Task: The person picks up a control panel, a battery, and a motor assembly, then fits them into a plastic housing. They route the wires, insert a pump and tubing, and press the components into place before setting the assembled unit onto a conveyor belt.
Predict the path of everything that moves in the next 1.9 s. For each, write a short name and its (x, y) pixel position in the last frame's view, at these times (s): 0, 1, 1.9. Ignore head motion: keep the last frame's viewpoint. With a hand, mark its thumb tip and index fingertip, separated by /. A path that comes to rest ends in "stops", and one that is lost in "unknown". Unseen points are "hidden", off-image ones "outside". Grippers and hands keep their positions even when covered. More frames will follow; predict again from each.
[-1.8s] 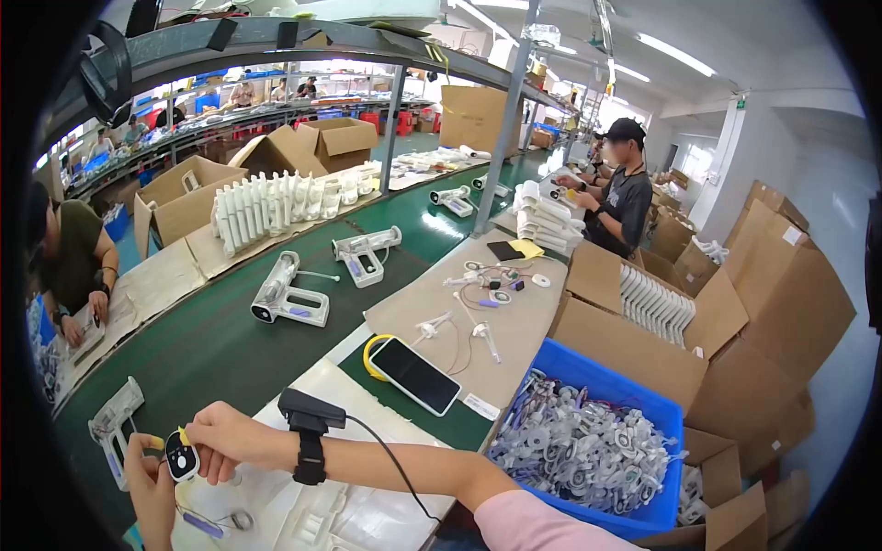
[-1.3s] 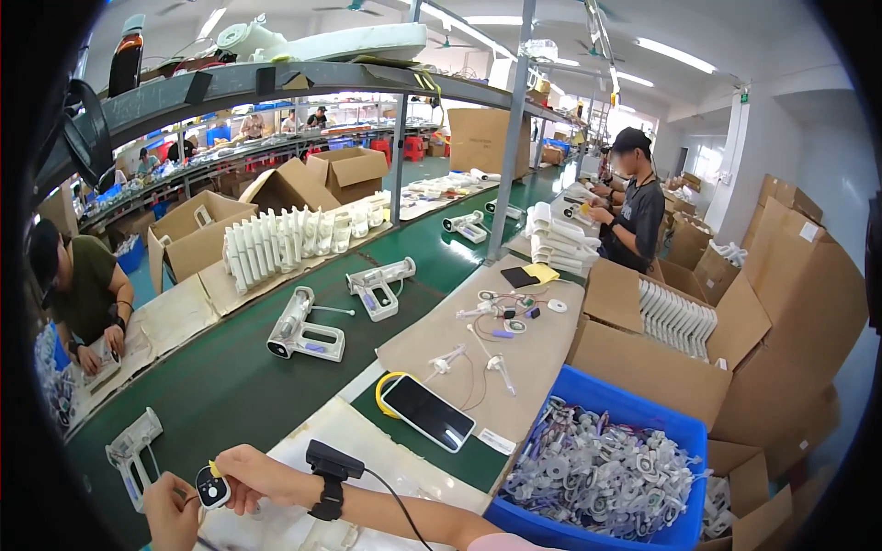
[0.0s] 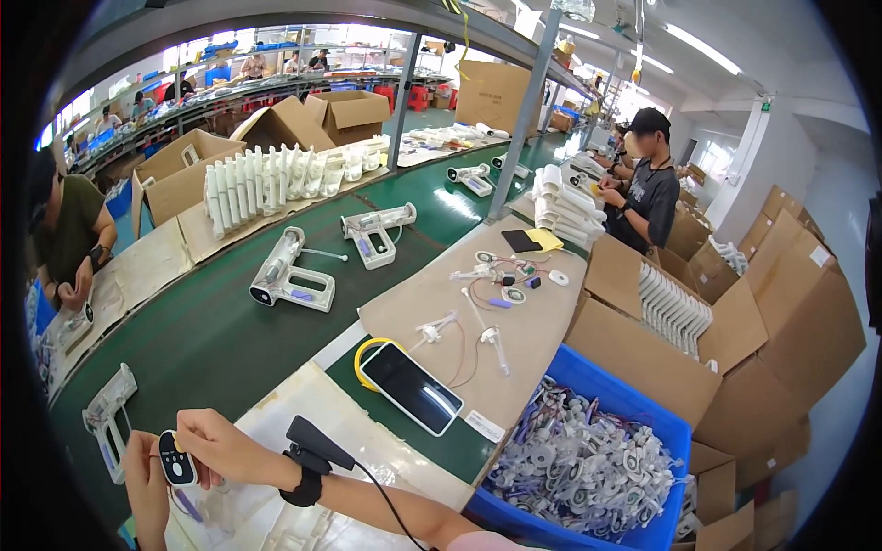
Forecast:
black and white control panel: (175, 459) (175, 468) (199, 463)
purple cylindrical battery: (189, 506) (148, 497) (181, 508)
left hand: (155, 441)/(159, 453) (119, 446)/(135, 458) (137, 467)/(167, 490)
right hand: (175, 426)/(189, 448) (174, 429)/(187, 458) (196, 434)/(203, 464)

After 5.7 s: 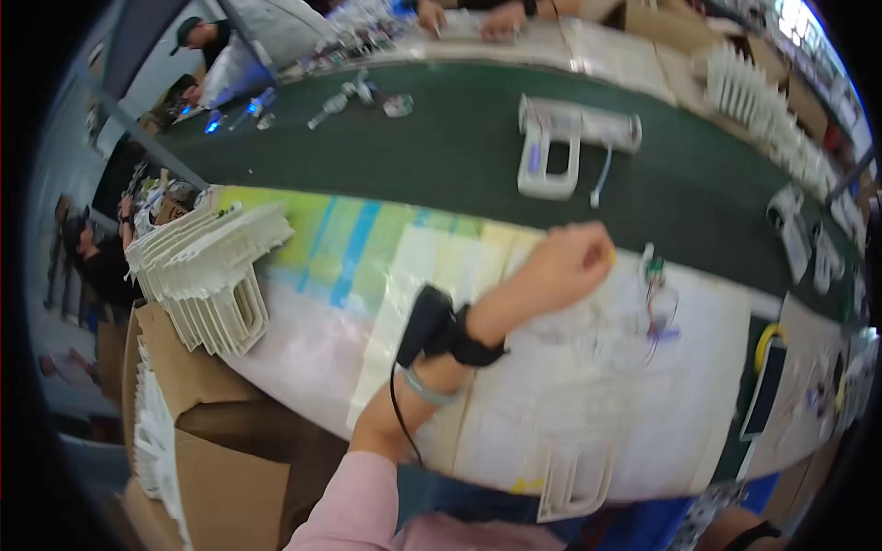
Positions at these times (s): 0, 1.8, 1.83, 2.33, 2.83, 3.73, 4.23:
black and white control panel: (655, 269) (665, 271) (667, 270) (693, 243) (739, 270) (724, 276) (728, 290)
purple cylindrical battery: (664, 333) (634, 304) (625, 296) (706, 312) (759, 358) (717, 334) (712, 365)
motor and pump assembly with tubing: (627, 328) (607, 317) (604, 315) (673, 299) (726, 331) (706, 324) (705, 333)
white nozzle with green LED ring: hidden (528, 361) (528, 361) (603, 360) (662, 355) (636, 286) (626, 309)
left hand: (610, 266)/(603, 257) (597, 278)/(596, 269) (602, 284)/(604, 279) (662, 250)/(668, 246) (727, 266)/(716, 277) (686, 227)/(661, 252) (651, 219)/(650, 219)
right hand: (731, 528)/(741, 506) (671, 260)/(672, 254) (672, 263)/(674, 252) (710, 259)/(716, 227) (763, 258)/(748, 242) (743, 259)/(716, 233) (750, 273)/(721, 242)

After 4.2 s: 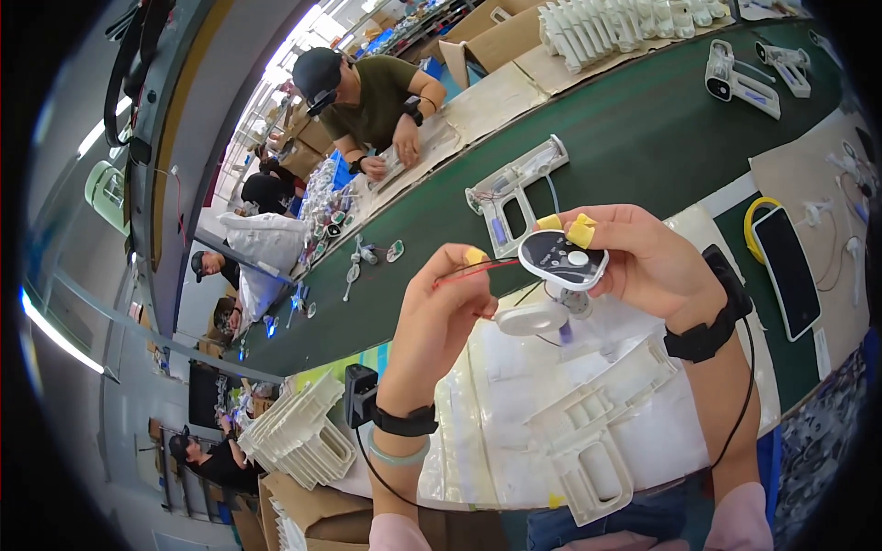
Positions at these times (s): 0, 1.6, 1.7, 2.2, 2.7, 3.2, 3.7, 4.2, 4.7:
black and white control panel: (564, 258) (557, 256) (558, 257) (578, 248) (561, 255) (551, 274) (570, 271) hidden hidden
purple cylindrical battery: (565, 331) (588, 317) (589, 318) (553, 308) (472, 285) (460, 360) (445, 347) (471, 329) (463, 351)
motor and pump assembly with tubing: (575, 302) (596, 300) (596, 301) (571, 300) (590, 302) (578, 311) (598, 311) hidden hidden
white nozzle with green LED ring: (532, 318) (573, 323) (573, 323) (562, 331) (479, 317) (470, 408) (450, 399) (494, 388) (530, 377)
left hand: (474, 261)/(483, 256) (521, 338)/(516, 306) (517, 325)/(513, 299) (540, 303)/(527, 313) (462, 239)/(455, 238) (464, 284)/(489, 291) (464, 305)/(467, 279) (476, 312)/(475, 281) (471, 343)/(464, 301)
right hand: (583, 223)/(545, 224) (582, 222)/(549, 209) (582, 226)/(550, 211) (591, 220)/(571, 194) (584, 234)/(566, 206) (571, 248)/(556, 222) (595, 262)/(571, 247) (504, 353)/(492, 313) (498, 356)/(488, 328)

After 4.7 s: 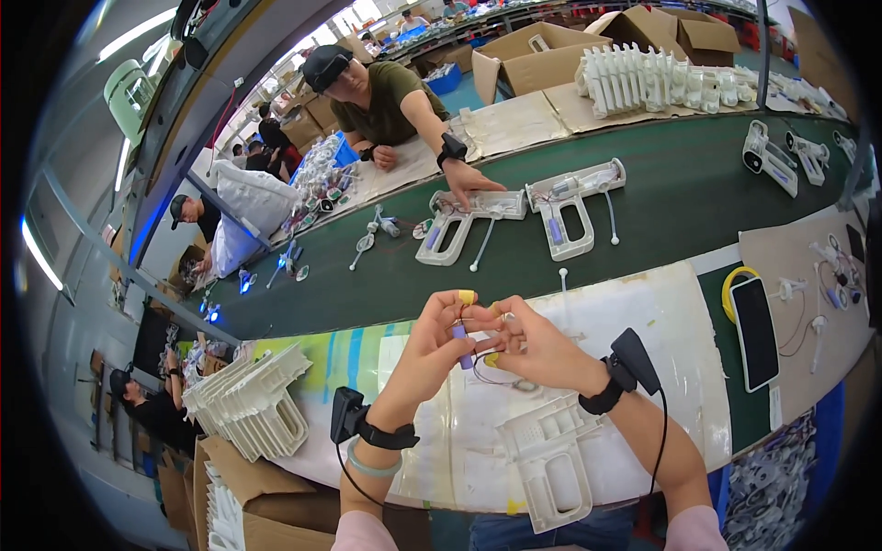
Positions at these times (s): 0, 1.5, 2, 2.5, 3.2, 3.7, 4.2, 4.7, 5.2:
black and white control panel: hidden (458, 366) (458, 366) (458, 366) (501, 368) (542, 367) (538, 443) (503, 448) (509, 446)
purple cylindrical battery: (463, 346) hidden hidden hidden (432, 421) (459, 421) (543, 489) stops
motor and pump assembly with tubing: hidden (503, 347) (495, 381) stops
white plastic gun housing half: (551, 449) (551, 449) (551, 449) (551, 449) (551, 449) (551, 449) (550, 460) (540, 473) (551, 469)
left hand: (473, 340)/(474, 297) (450, 338)/(447, 332) (453, 400)/(443, 389) (433, 390)/(424, 368) (439, 423)/(430, 415) (437, 413)/(448, 422) (488, 469)/(485, 456) (474, 463)/(478, 414) (496, 485)/(465, 428)
right hand: (496, 356)/(490, 328) (531, 331)/(524, 315) (463, 339)/(485, 335) (456, 364)/(473, 337) (456, 360)/(460, 340) (554, 352)/(542, 357) (549, 419)/(560, 430) (512, 437)/(521, 441) (505, 434)/(512, 437)

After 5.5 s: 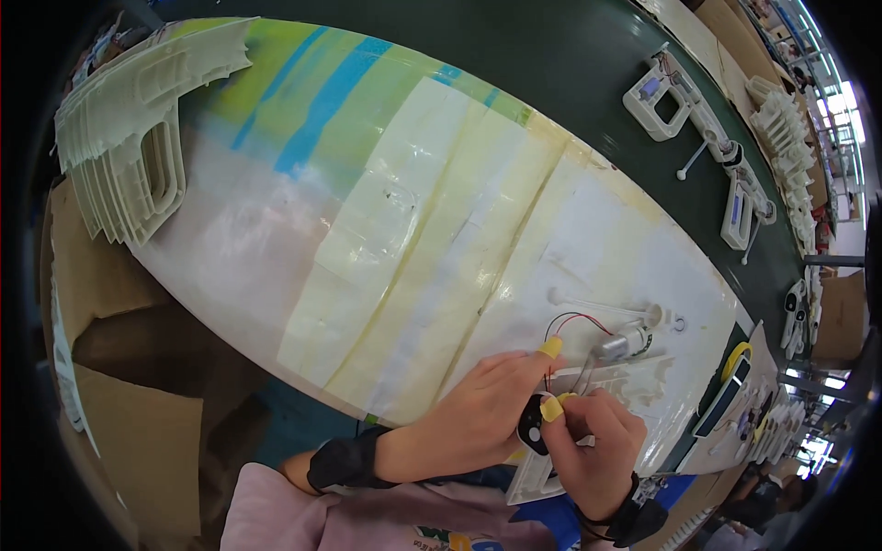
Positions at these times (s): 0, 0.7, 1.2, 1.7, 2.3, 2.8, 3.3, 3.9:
black and white control panel: (537, 423) (518, 409) (523, 390) (518, 385) stops
purple cylindrical battery: (566, 448) (566, 448) (557, 444) (543, 445) (541, 450) (575, 462) (521, 459) (518, 452)
white plastic gun housing half: (572, 399) (562, 401) (579, 392) (584, 390) (581, 390) (583, 384) (587, 379) (578, 380)
left hand: (522, 423)/(555, 348) (520, 429)/(546, 352) (529, 429)/(524, 342) (523, 419)/(535, 373) (523, 421)/(534, 382) (528, 425)/(539, 387) (530, 424)/(537, 385) (513, 460)/(522, 442)
right hand: (548, 416)/(562, 412) (555, 426)/(574, 409) (552, 477)/(580, 431) (543, 476)/(562, 447) (538, 473)/(559, 446) (552, 465)/(578, 462) (519, 479)/(538, 474) (559, 425)/(557, 407)

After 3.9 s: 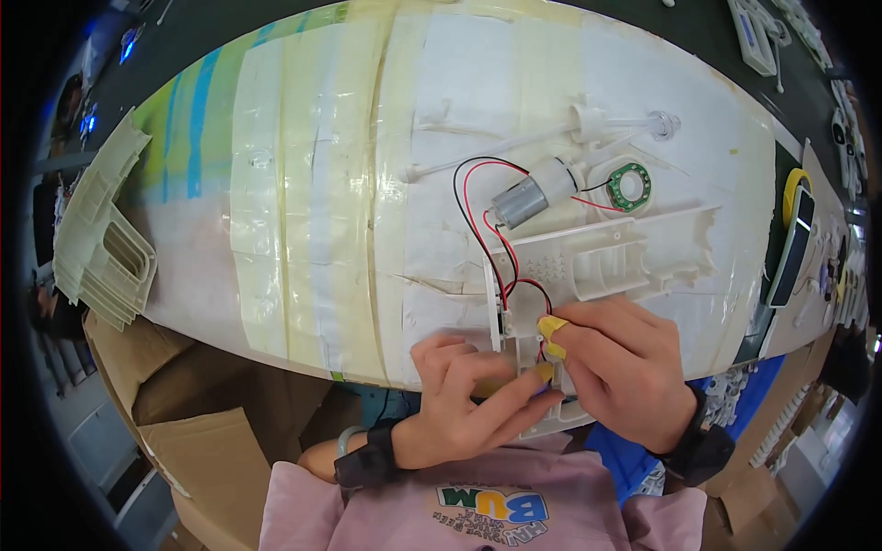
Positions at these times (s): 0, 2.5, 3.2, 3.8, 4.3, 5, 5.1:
black and white control panel: (495, 306) (495, 306) (514, 276) (502, 286) (495, 279) hidden hidden
motor and pump assembly with tubing: (532, 194) (532, 194) (540, 187) (584, 257) (582, 257) hidden hidden
white nozzle with green LED ring: (628, 186) (628, 186) (628, 186) (628, 186) (572, 126) (679, 372) (713, 351)
white plastic gun housing half: (579, 282) (604, 302) (598, 319) (594, 308) (608, 321) (627, 318) (661, 324)
left hand: (541, 397)/(533, 379) (469, 192)/(458, 177) (529, 329)/(529, 277) (523, 332)/(524, 279) (510, 326)/(511, 275) (630, 267)/(649, 247) (645, 259)/(662, 239)

